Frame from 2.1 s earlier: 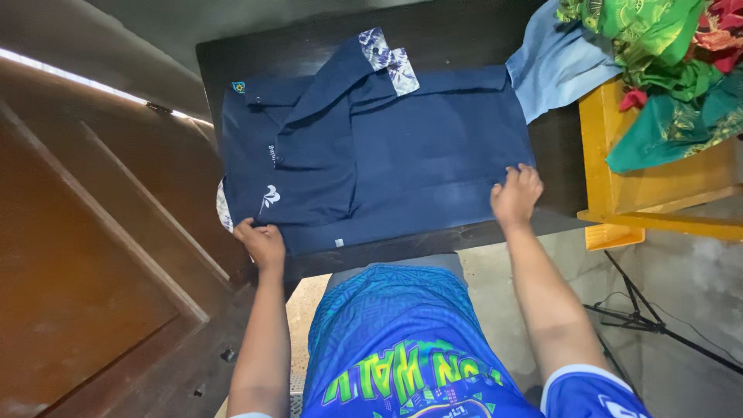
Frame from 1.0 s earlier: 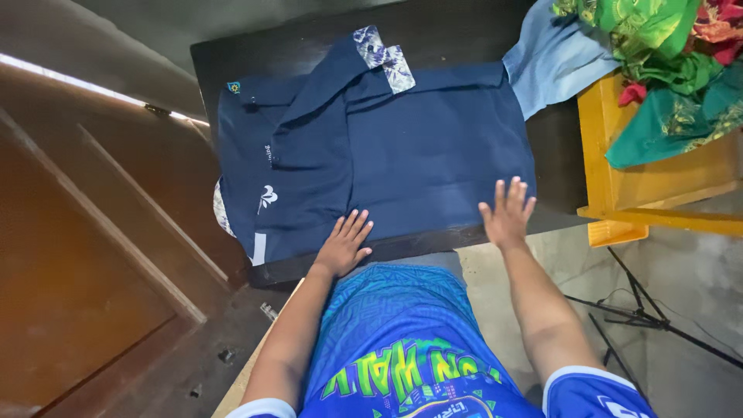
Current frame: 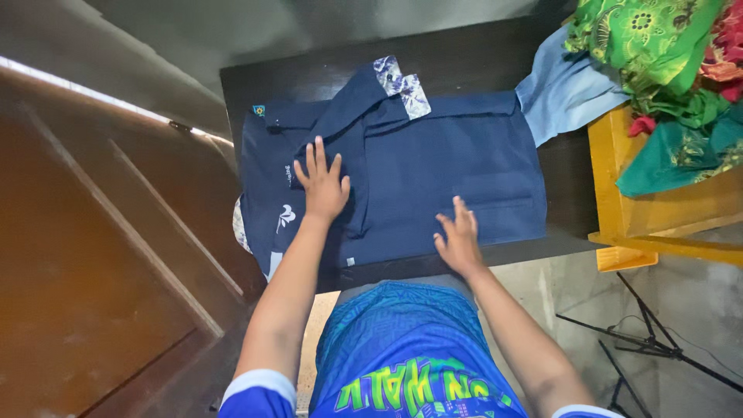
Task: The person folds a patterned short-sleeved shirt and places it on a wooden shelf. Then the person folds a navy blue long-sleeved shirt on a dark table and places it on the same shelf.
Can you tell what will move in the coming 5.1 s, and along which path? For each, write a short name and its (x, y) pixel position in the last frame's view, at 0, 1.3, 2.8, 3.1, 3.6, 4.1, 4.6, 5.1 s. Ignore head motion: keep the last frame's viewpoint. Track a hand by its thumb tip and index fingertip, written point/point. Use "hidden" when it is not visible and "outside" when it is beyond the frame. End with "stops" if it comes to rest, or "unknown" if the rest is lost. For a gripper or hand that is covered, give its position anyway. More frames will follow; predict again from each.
left hand: (348, 182)/(338, 158) (345, 251)/(345, 236) (305, 236)/(307, 238) (306, 237)/(308, 228) (285, 241)/(295, 232) (279, 250)/(273, 251) (349, 252)/(350, 232) (359, 249)/(351, 221)
right hand: (438, 235)/(440, 215) (424, 147)/(418, 139) (517, 205)/(512, 195) (508, 208)/(505, 200) (518, 206)/(518, 196) (514, 212)/(520, 207) (417, 230)/(419, 207) (400, 235)/(407, 204)

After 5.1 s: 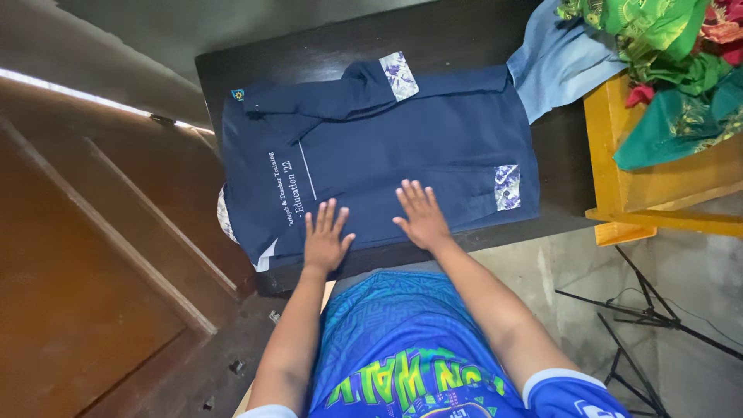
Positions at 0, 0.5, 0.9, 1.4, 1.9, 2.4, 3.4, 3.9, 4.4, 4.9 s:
navy blue long-sleeved shirt: (378, 159) (372, 162) (374, 162) (373, 161) (372, 162) (369, 174) (372, 180) (370, 174) (366, 171) (367, 167)
left hand: (354, 236)/(344, 208) (337, 241)/(323, 214) (323, 239)/(302, 220) (351, 233)/(333, 207) (347, 233)/(328, 207) (345, 237)/(324, 211) (319, 240)/(295, 225) (295, 158)/(253, 124) (291, 152)/(270, 111) (283, 143)/(271, 117)
right hand: (395, 220)/(401, 189) (362, 230)/(356, 203) (342, 226)/(335, 196) (357, 227)/(354, 196) (420, 218)/(419, 188) (462, 211)/(470, 178) (473, 208)/(488, 183) (458, 143)/(460, 119) (466, 124)/(467, 97) (469, 126)/(468, 102)

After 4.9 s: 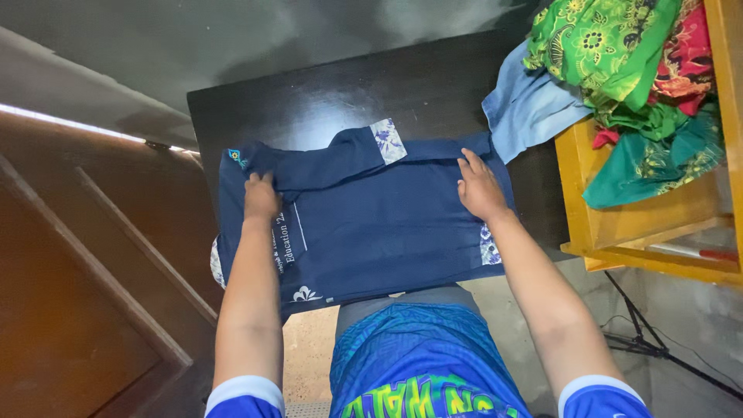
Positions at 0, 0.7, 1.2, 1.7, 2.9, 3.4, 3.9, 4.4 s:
navy blue long-sleeved shirt: (363, 221) (369, 247) stops
left hand: (279, 195)/(268, 170) (259, 283)/(263, 282) (266, 268)/(266, 279) (300, 251)/(274, 220) (298, 250)/(272, 225) (330, 268)/(304, 245) (305, 265)/(300, 249) (300, 258)/(292, 253)
right hand: (462, 183)/(461, 160) (476, 222)/(476, 203) (483, 212)/(500, 204) (486, 175)/(492, 179) (466, 208)/(467, 190) (466, 217)/(470, 191) (481, 205)/(481, 197) (481, 219)/(484, 208)

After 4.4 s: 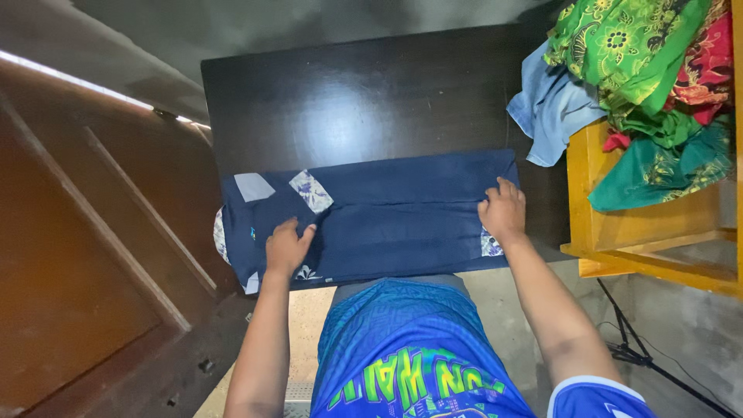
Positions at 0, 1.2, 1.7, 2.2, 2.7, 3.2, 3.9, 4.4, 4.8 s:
left hand: (305, 226)/(297, 221) (363, 198)/(350, 176) (308, 233)/(303, 209) (307, 231)/(306, 218) (297, 257)/(274, 256) (249, 271)/(242, 268) (340, 211)/(322, 187) (315, 241)/(287, 223) (308, 216)/(283, 198)
right hand: (484, 201)/(488, 191) (473, 181)/(494, 155) (473, 179)/(494, 156) (470, 204)/(468, 182) (488, 198)/(485, 192) (492, 194)/(488, 189) (393, 216)/(394, 190) (441, 228)/(458, 193) (440, 205)/(455, 171)

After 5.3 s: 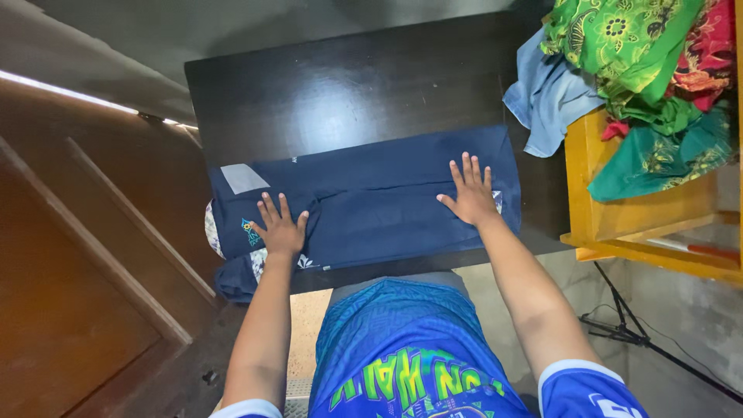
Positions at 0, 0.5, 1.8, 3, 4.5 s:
left hand: (305, 213)/(279, 195) (329, 206)/(322, 184) (270, 179)/(233, 170) (313, 280)/(310, 262) (336, 259)/(327, 220)
right hand: (439, 197)/(454, 161) (424, 189)/(423, 167) (437, 164)/(459, 134) (360, 252)/(348, 212) (376, 239)/(366, 229)

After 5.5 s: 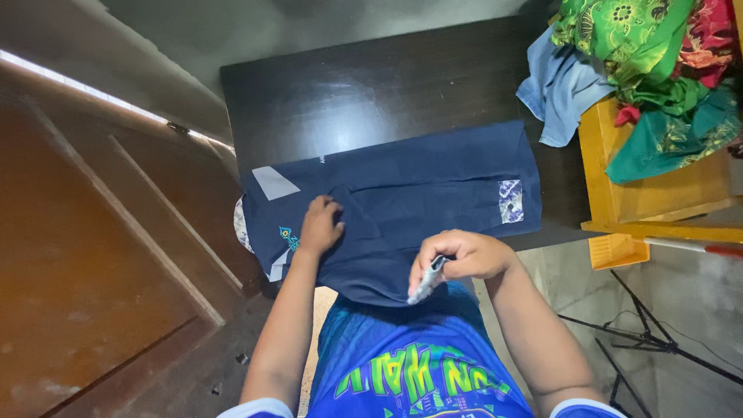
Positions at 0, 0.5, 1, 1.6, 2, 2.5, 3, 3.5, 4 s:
navy blue long-sleeved shirt: (388, 206) (387, 201) (388, 197) (390, 191) (390, 189) (390, 185) (387, 184) (388, 190) (388, 193)
left hand: (343, 230)/(342, 210) (329, 225)/(325, 225) (315, 212)/(301, 208) (294, 187)/(287, 180) (285, 170)/(271, 163) (347, 178)/(332, 154) (391, 195)/(370, 161) (326, 182)/(293, 170) (319, 186)/(288, 170)
right hand: (442, 278)/(429, 276) (434, 247)/(424, 239) (502, 173)/(503, 161) (514, 161)/(515, 152) (516, 149)/(521, 140) (461, 158)/(471, 136) (401, 185)/(404, 154) (447, 181)/(459, 148) (457, 183)/(479, 149)

